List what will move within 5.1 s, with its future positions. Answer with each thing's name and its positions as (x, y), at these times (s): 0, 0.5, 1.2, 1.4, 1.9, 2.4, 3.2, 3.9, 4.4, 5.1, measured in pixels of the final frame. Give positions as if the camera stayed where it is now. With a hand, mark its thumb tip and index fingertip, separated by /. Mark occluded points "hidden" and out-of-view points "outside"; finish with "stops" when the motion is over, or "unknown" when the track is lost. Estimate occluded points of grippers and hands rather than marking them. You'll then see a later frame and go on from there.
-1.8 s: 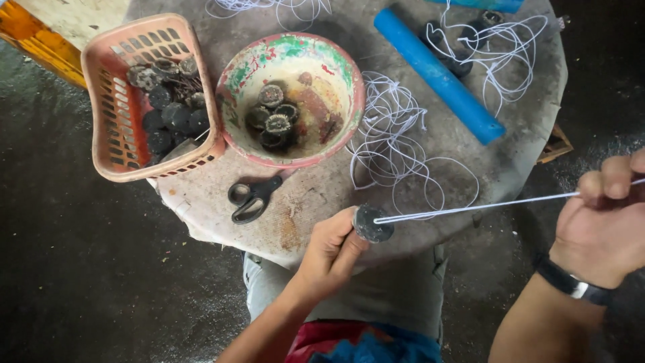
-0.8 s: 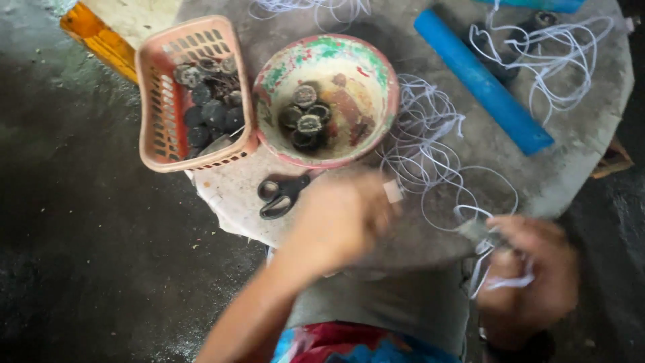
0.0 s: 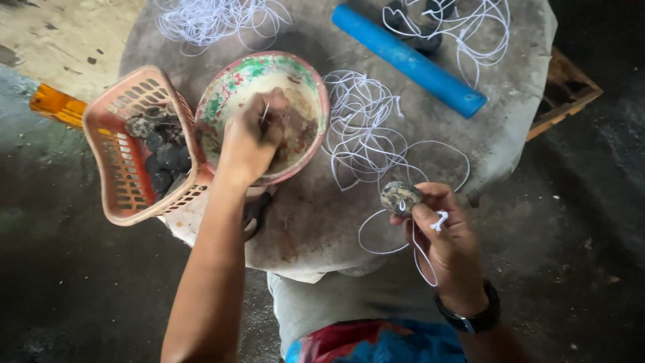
black rubber disc: (400, 197) (383, 199) (382, 203) (384, 204) (384, 205) (387, 200) (380, 205) (268, 255) (303, 249) (336, 243)
knotted white string loop: (413, 237) (401, 242) (405, 244) (408, 245) (412, 244) (414, 241) (409, 246) (320, 255) (334, 205) (468, 217)
thin metal needle: (265, 113) (327, 199) (330, 215) (328, 218) (330, 218) (329, 227) (338, 220) hidden hidden hidden
left hand: (278, 123)/(285, 113) (340, 198)/(336, 197) (359, 209)/(351, 214) (355, 213)/(348, 217) (358, 213)/(351, 216) (352, 218)/(347, 224) (361, 210)/(352, 216) (262, 248)/(260, 225) unknown
right hand: (420, 210)/(419, 192) (402, 210)/(401, 191) (405, 213)/(394, 194) (410, 209)/(393, 191) (410, 210)/(396, 192) (415, 202)/(397, 187) (407, 208)/(392, 195) (308, 244)/(287, 234) (348, 141)/(310, 155) (638, 167)/(590, 148)

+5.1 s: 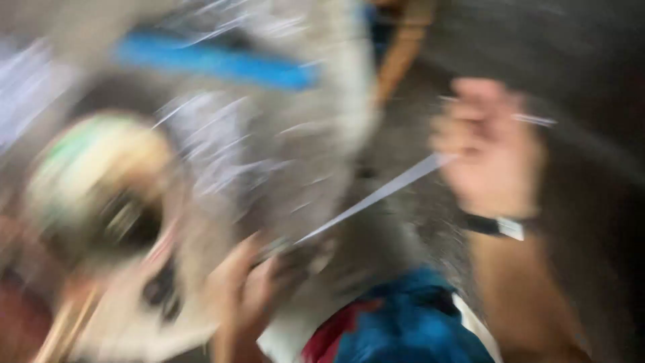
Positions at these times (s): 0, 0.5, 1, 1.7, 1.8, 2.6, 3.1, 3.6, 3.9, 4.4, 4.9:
black rubber disc: (277, 252) (335, 234) (317, 12) (285, 1) stops
knotted white string loop: (383, 192) (375, 250) (356, 31) (314, 32) stops
black rubber disc: (126, 193) (126, 193) (126, 193) hidden hidden (291, 183) (287, 195) (287, 216) (278, 246) (254, 250) (239, 243)
knotted white string loop: hidden hidden hidden hidden hidden hidden hidden hidden hidden (294, 133) (282, 138)
thin metal needle: hidden (299, 246) (248, 269) (102, 215) (94, 216) (248, 213) (256, 219) hidden hidden hidden hidden
left hand: (201, 257)/(187, 212) (317, 234)/(316, 250) (262, 261)/(280, 243) (174, 175)/(167, 166) (154, 170)/(164, 178) (241, 227)/(245, 224) (241, 220)/(239, 219) (267, 231)/(261, 221) (258, 260)/(261, 260) (237, 269)/(240, 272) (226, 270)/(226, 267)
right hand: (512, 100)/(468, 90) (347, 248)/(337, 225) (343, 12)/(334, 6) (344, 78)/(307, 42) (354, 112)/(339, 76) (290, 191)/(271, 175) (285, 218)/(297, 209) (286, 234)/(287, 222) (300, 245)/(286, 226) (281, 104)/(316, 117) (262, 100)/(275, 108)

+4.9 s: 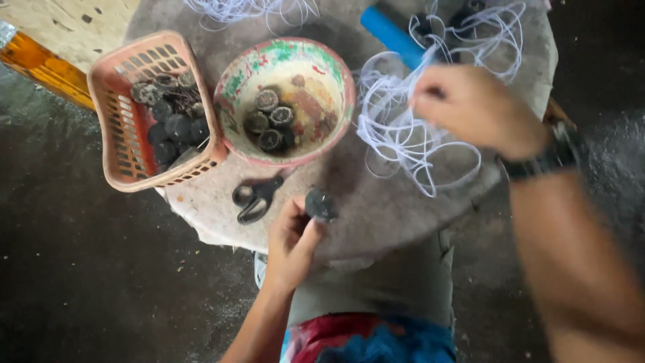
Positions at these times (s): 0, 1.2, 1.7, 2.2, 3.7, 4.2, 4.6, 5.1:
black rubber disc: (321, 206) (336, 64) (370, 84) (449, 145) (373, 237) (386, 172) (402, 213) (407, 205)
knotted white string loop: (413, 136) (493, 52) (542, 106) (594, 163) (484, 124) (476, 169) (478, 185) (474, 254)
left hand: (321, 217)/(318, 215) (342, 79)/(327, 72) (374, 110)/(368, 107) (429, 158)/(437, 153) (378, 243)/(381, 240) (375, 184)/(384, 187) (398, 220)/(399, 232) (399, 210)/(393, 224)
right hand: (418, 101)/(420, 112) outside unknown

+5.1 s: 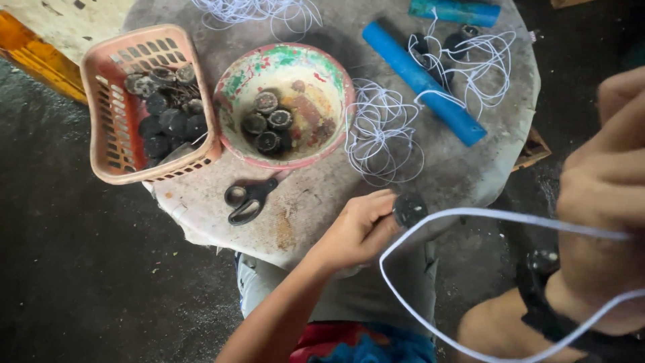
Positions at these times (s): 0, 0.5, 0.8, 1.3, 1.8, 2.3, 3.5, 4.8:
black rubber disc: (410, 212) (388, 240) (357, 236) (358, 224) (386, 225) (402, 235) (438, 210) (412, 200)
knotted white string loop: (474, 262) (474, 204) (471, 207) (473, 192) (423, 225) (424, 238) (425, 223) (417, 217)
left hand: (400, 217)/(393, 230) (385, 242)/(391, 257) (361, 242)/(379, 257) (354, 230)/(373, 243) (384, 228)/(389, 244) (391, 257)/(377, 260) (331, 88)/(333, 91) (404, 186)/(404, 183)
right hand: outside (626, 104)/(635, 92) (616, 129)/(630, 123) unknown

